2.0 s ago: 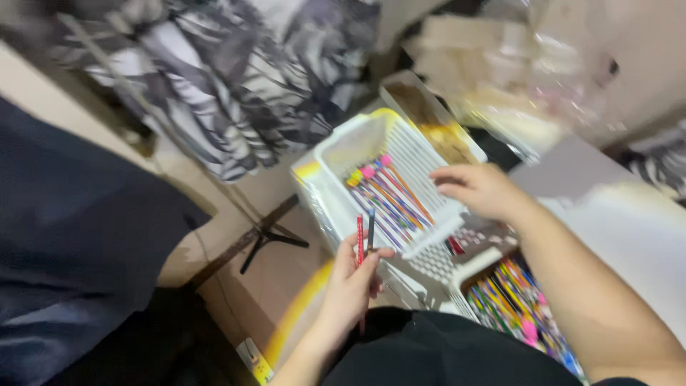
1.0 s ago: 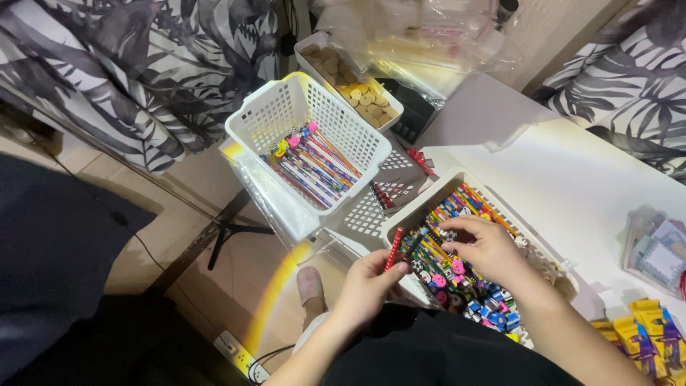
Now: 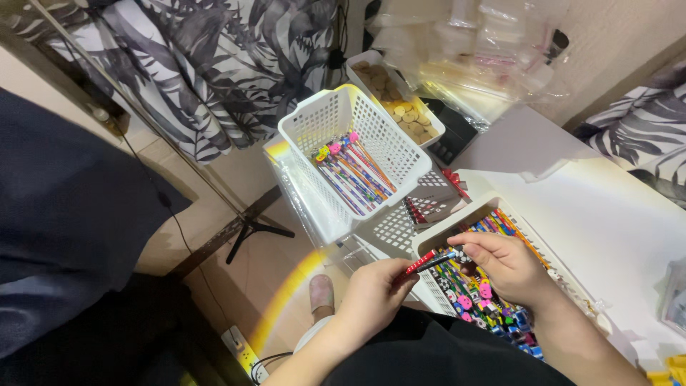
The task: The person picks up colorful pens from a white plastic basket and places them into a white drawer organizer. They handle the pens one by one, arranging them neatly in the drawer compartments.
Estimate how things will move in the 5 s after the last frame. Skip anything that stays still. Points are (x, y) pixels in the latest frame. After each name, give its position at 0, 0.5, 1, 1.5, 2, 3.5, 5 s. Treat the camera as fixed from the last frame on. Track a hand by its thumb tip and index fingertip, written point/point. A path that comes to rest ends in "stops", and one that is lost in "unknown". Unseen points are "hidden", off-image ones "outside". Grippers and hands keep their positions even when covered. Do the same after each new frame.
red patterned pencil: (414, 267) (400, 265) (378, 252) (339, 237) (277, 215) (407, 274) (449, 282)
black and orange patterned pencil: (424, 267) (411, 263) (392, 251) (361, 236) (376, 133) (371, 165) (371, 165)
black and white eraser topper: (462, 253) (444, 247) (424, 235) (389, 208) (417, 83) (346, 140) (346, 140)
left hand: (416, 277)/(420, 273) (396, 271)/(400, 264) (374, 258)/(375, 251) (353, 241)/(354, 239) (285, 214)/(297, 200) (406, 283)/(410, 267) (438, 293)/(447, 284)
right hand: (468, 246)/(451, 243) (447, 235)/(431, 236) (423, 225)/(412, 223) (385, 194)/(372, 195) (373, 109)/(377, 102) (490, 293)/(480, 277) (480, 274)/(478, 263)

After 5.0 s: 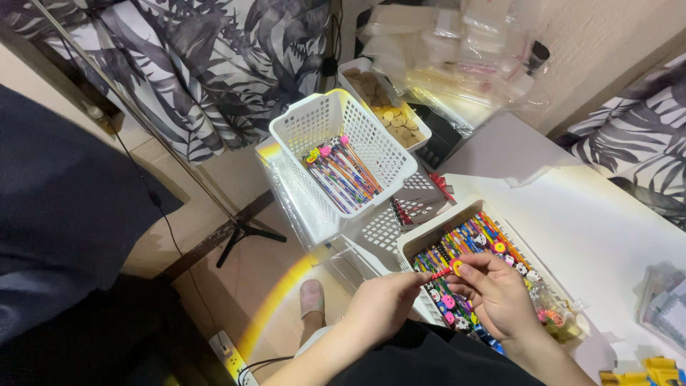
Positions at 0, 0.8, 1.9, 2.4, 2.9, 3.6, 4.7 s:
red patterned pencil: (431, 278) (416, 262) (327, 184) (322, 188) (330, 190) stops
round flower eraser topper: (457, 267) (439, 251) (298, 162) stops
left hand: (419, 287)/(429, 279) (405, 277)/(411, 266) (339, 171)/(336, 169) (343, 171)/(334, 170) (456, 248)/(452, 238) (441, 255)/(435, 258) (460, 192)/(466, 195)
right hand: (461, 271)/(460, 261) (443, 254)/(442, 244) (487, 268)/(487, 250) (466, 296)/(466, 281) (469, 303)/(463, 303) (472, 307)/(473, 304) (481, 280)/(477, 270)

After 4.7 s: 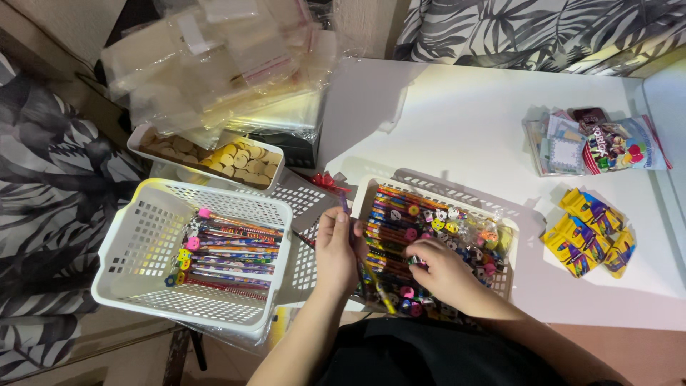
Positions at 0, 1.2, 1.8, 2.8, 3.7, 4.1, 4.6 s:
purple pencil: (353, 238) (364, 269) (361, 272) (309, 286) (201, 265) (220, 281) (220, 281)
purple and green eraser topper: (414, 261) (382, 236) (374, 247) (320, 256) (151, 259) hidden hidden
yellow pencil: (373, 277) (350, 276) (351, 280) (294, 300) outside (197, 384) (221, 382)
left hand: (340, 215)/(348, 212) (362, 277)/(363, 264) (362, 281)/(364, 264) (305, 294)/(307, 283) outside outside/(121, 356) (172, 377)/(161, 345)
right hand: (414, 266)/(405, 258) (391, 233)/(382, 218) (384, 238)/(383, 234) (333, 294)/(319, 238) (215, 267)/(229, 268) (234, 298)/(249, 287) (236, 284)/(238, 272)

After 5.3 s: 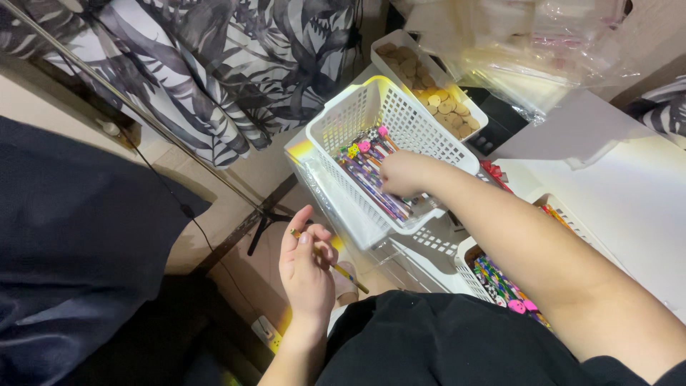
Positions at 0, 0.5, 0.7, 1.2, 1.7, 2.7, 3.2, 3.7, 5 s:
yellow pencil: (331, 263) (368, 268) (398, 268) (471, 268) (473, 268) (414, 214) (399, 152) (398, 167) (399, 163)
pink eraser topper: hidden hidden hidden (520, 273) (482, 247) (418, 188) (362, 116) (367, 130) (366, 130)
left hand: (305, 233)/(310, 210) (365, 246)/(367, 212) (416, 251)/(415, 214) (467, 284)/(469, 253) (478, 284)/(477, 271) (417, 219)/(415, 207) (381, 193)/(352, 170) (355, 234)/(340, 207) (530, 252)/(526, 247)
right hand: (381, 188)/(398, 194) (468, 196)/(458, 188) (521, 252)/(509, 244) (520, 281)/(526, 274) (498, 250)/(500, 251) (442, 233)/(449, 189) (427, 178)/(427, 177) (421, 172)/(424, 172) (533, 309)/(527, 303)

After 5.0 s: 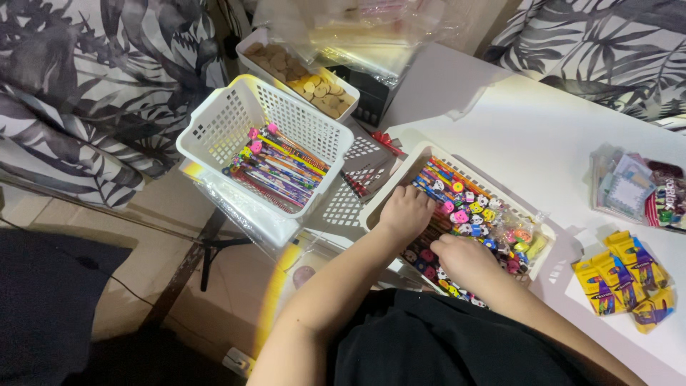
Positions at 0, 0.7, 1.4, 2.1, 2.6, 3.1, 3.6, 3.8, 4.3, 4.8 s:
pink pencil: hidden hidden (404, 228) (359, 232) (341, 232) (321, 225) (269, 109) (263, 151) (274, 174) (274, 174)
pink and yellow eraser topper: hidden hidden (440, 198) (392, 190) (375, 188) (343, 176) (294, 35) (234, 101) (245, 154) (245, 154)
orange and yellow pencil: hidden hidden (385, 224) (333, 243) (305, 264) (284, 248) (220, 224) (211, 226) (232, 224) (339, 232)
green pencil: hidden hidden (374, 229) (324, 248) (319, 248) (290, 237) (224, 227) (216, 229) (231, 231) (328, 234)
left hand: (429, 208)/(426, 205) (433, 232)/(430, 231) (387, 251)/(387, 254) (337, 265)/(338, 266) (316, 265)/(319, 263) (303, 255)/(306, 258) (237, 238)/(249, 226) (226, 240)/(240, 227) (243, 243)/(252, 226) (339, 249)/(340, 243)
right hand: (443, 258)/(438, 255) (448, 263)/(448, 260) (448, 200)/(443, 191) (394, 195)/(391, 185) (372, 194)/(369, 182) (337, 203)/(330, 170) (261, 95)/(283, 25) (238, 141)/(218, 93) (263, 170)/(247, 138) (421, 239)/(417, 232)

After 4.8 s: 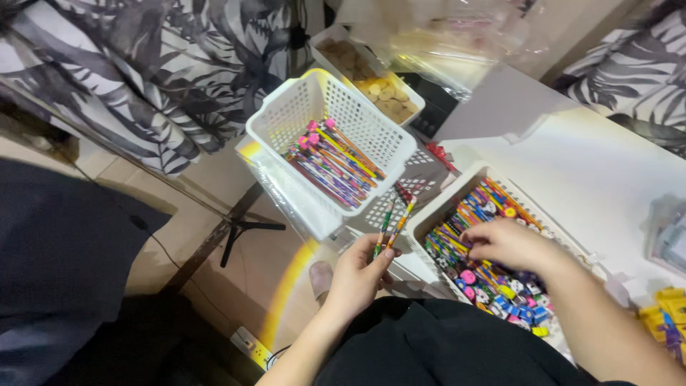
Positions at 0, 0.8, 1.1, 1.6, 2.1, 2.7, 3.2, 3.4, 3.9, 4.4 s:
orange and yellow pencil: (394, 234) (447, 263) (447, 257) (437, 253) (414, 219) (333, 149) (333, 166) (333, 166) hidden hidden
pink animal eraser topper: hidden (492, 227) (480, 225) (472, 223) (440, 185) (317, 104) (312, 128) stops
green pencil: (382, 234) (425, 274) (425, 267) (426, 253) (399, 226) (295, 217) (304, 214) (341, 211) (426, 256) (441, 274)
left hand: (391, 251)/(392, 245) (434, 279)/(432, 273) (436, 273)/(435, 270) (427, 268)/(423, 268) (409, 243)/(409, 238) (304, 233)/(308, 215) (311, 231)/(317, 216) (340, 229)/(350, 218) (413, 275)/(422, 254) (423, 292)/(432, 276)
right hand: (469, 255)/(465, 248) (501, 223)/(497, 218) (488, 224)/(491, 223) (475, 226)/(476, 224) (413, 231)/(449, 167) (324, 135)/(333, 134) (329, 156)/(343, 154) (398, 159)/(393, 154) (467, 276)/(456, 265) (462, 279)/(453, 277)

